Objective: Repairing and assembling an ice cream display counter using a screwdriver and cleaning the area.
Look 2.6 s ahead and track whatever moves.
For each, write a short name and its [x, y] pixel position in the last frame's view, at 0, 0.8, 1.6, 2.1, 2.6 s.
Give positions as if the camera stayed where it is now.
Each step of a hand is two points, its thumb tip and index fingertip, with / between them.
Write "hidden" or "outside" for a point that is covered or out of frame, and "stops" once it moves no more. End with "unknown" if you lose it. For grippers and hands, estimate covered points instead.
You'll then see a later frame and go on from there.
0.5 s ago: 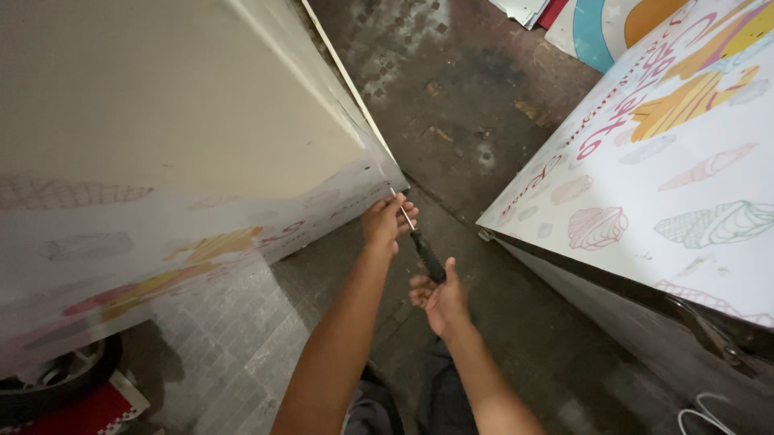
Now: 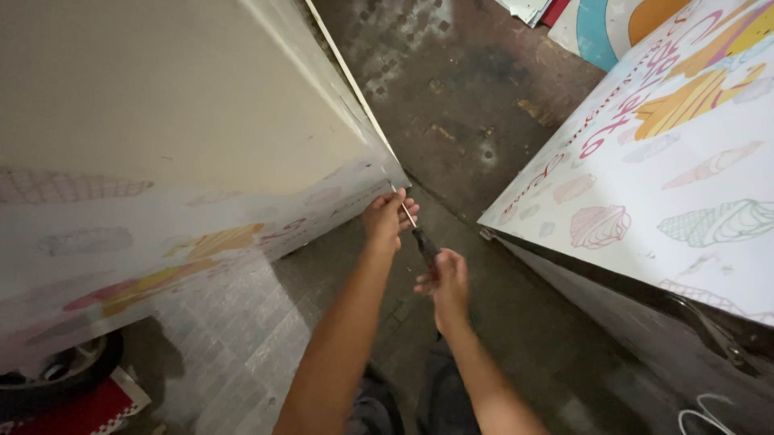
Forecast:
right hand: [442, 254]/[443, 253] [458, 255]/[422, 272] [453, 257]/[423, 278] [427, 260]/[437, 253] [438, 262]/[426, 265]

